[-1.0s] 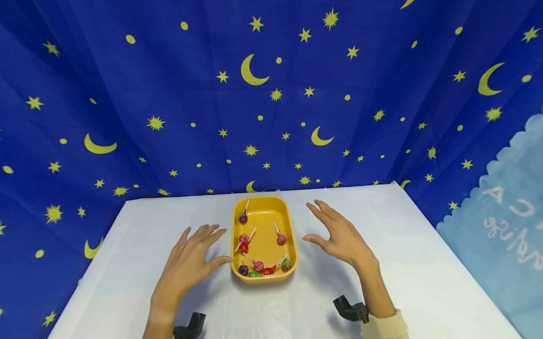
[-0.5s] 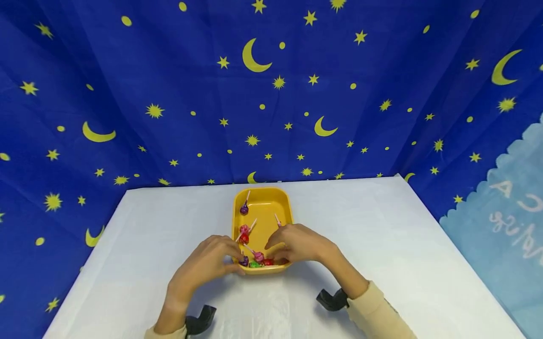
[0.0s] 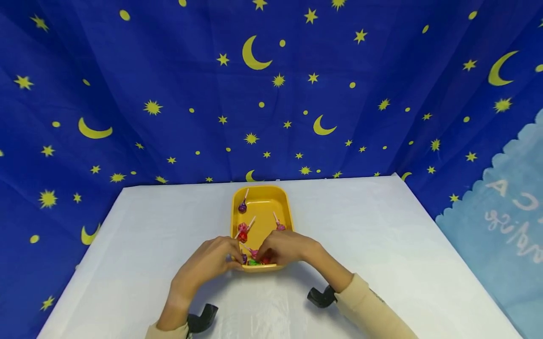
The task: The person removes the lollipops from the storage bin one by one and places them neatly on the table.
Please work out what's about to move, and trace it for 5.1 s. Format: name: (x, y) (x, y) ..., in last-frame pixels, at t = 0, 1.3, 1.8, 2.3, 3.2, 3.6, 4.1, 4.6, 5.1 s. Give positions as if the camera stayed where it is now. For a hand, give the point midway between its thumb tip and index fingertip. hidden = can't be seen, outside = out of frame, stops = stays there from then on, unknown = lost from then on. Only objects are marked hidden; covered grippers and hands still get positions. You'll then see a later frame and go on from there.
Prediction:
red lollipop: (266, 261) (280, 210) (297, 196) (301, 200) stops
left hand: (242, 268) (242, 267) (242, 268) (241, 268) (235, 267) (236, 263) stops
right hand: (260, 264) (274, 214) (291, 198) (295, 203) (297, 205) (297, 206) (291, 199) (273, 227) (275, 245)

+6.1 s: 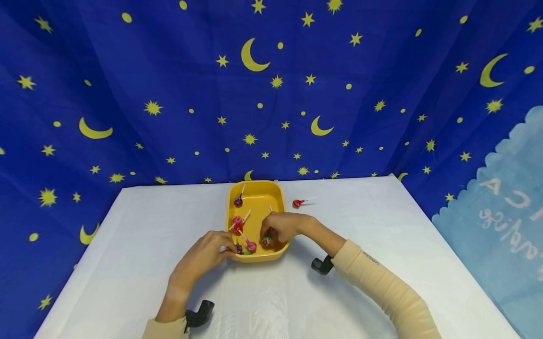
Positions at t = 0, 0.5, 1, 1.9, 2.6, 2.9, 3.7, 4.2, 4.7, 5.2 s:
green lollipop: (267, 241) (264, 231) (264, 228) (278, 215) (301, 213) (300, 218) (300, 221) stops
right hand: (266, 243) (263, 232) (260, 231) (274, 216) (296, 214) (297, 219) (296, 222) (298, 220) (301, 214) (288, 209)

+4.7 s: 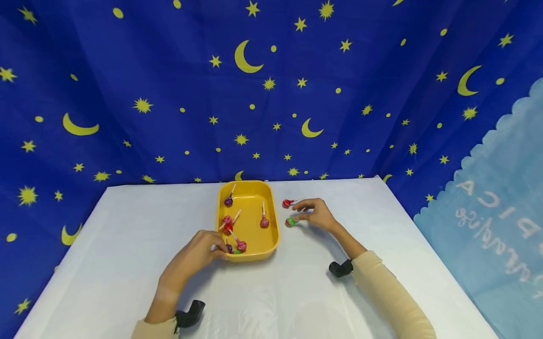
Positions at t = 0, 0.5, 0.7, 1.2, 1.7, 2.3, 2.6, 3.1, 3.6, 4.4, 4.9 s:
pink lollipop: (265, 222) (265, 222) (265, 222) (265, 222) (265, 222) (258, 226) (251, 227) (247, 228) (245, 225) (247, 214) (261, 212)
right hand: (291, 214) (279, 209) (270, 207) (257, 213) (256, 218) (254, 222) (248, 226) (243, 230) (242, 227) (244, 216) (258, 215)

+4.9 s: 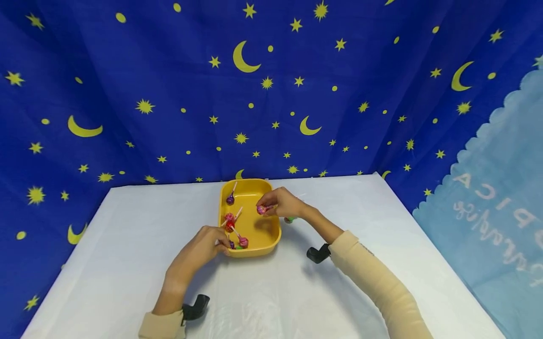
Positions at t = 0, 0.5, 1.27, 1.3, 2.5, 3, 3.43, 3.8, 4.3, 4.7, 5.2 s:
pink lollipop: (261, 209) (269, 206) (287, 222) (288, 223) (292, 232) stops
right hand: (259, 211) (266, 209) (285, 224) (286, 224) (290, 235) (290, 235) (290, 235) (291, 230) (280, 222) (261, 228) (244, 240)

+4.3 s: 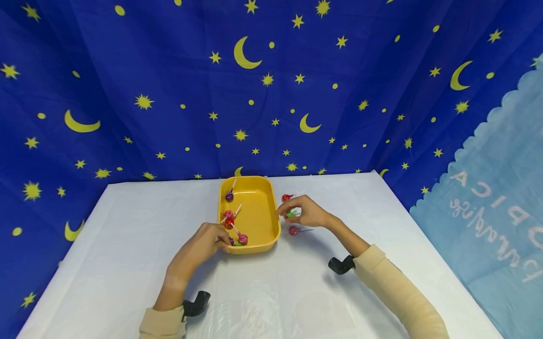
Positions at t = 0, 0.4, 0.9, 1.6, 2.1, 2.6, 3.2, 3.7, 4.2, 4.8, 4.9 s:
pink lollipop: (243, 238) (243, 238) (243, 238) (242, 234) (240, 233) (239, 232) (241, 226) (254, 212) (274, 217) (291, 232) (293, 234)
right hand: (279, 219) (261, 226) (244, 237) (243, 236) (238, 235) (235, 233) (239, 227) (252, 214) (273, 220) (289, 235) (291, 238)

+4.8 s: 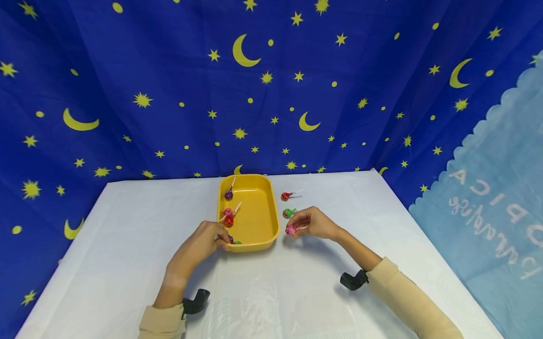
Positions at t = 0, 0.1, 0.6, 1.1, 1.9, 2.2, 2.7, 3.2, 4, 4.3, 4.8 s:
pink lollipop: (290, 230) (292, 232) (298, 243) stops
right hand: (289, 233) (290, 236) (295, 246) (295, 248) (295, 243) (291, 230) (262, 225) (242, 231) (236, 243) stops

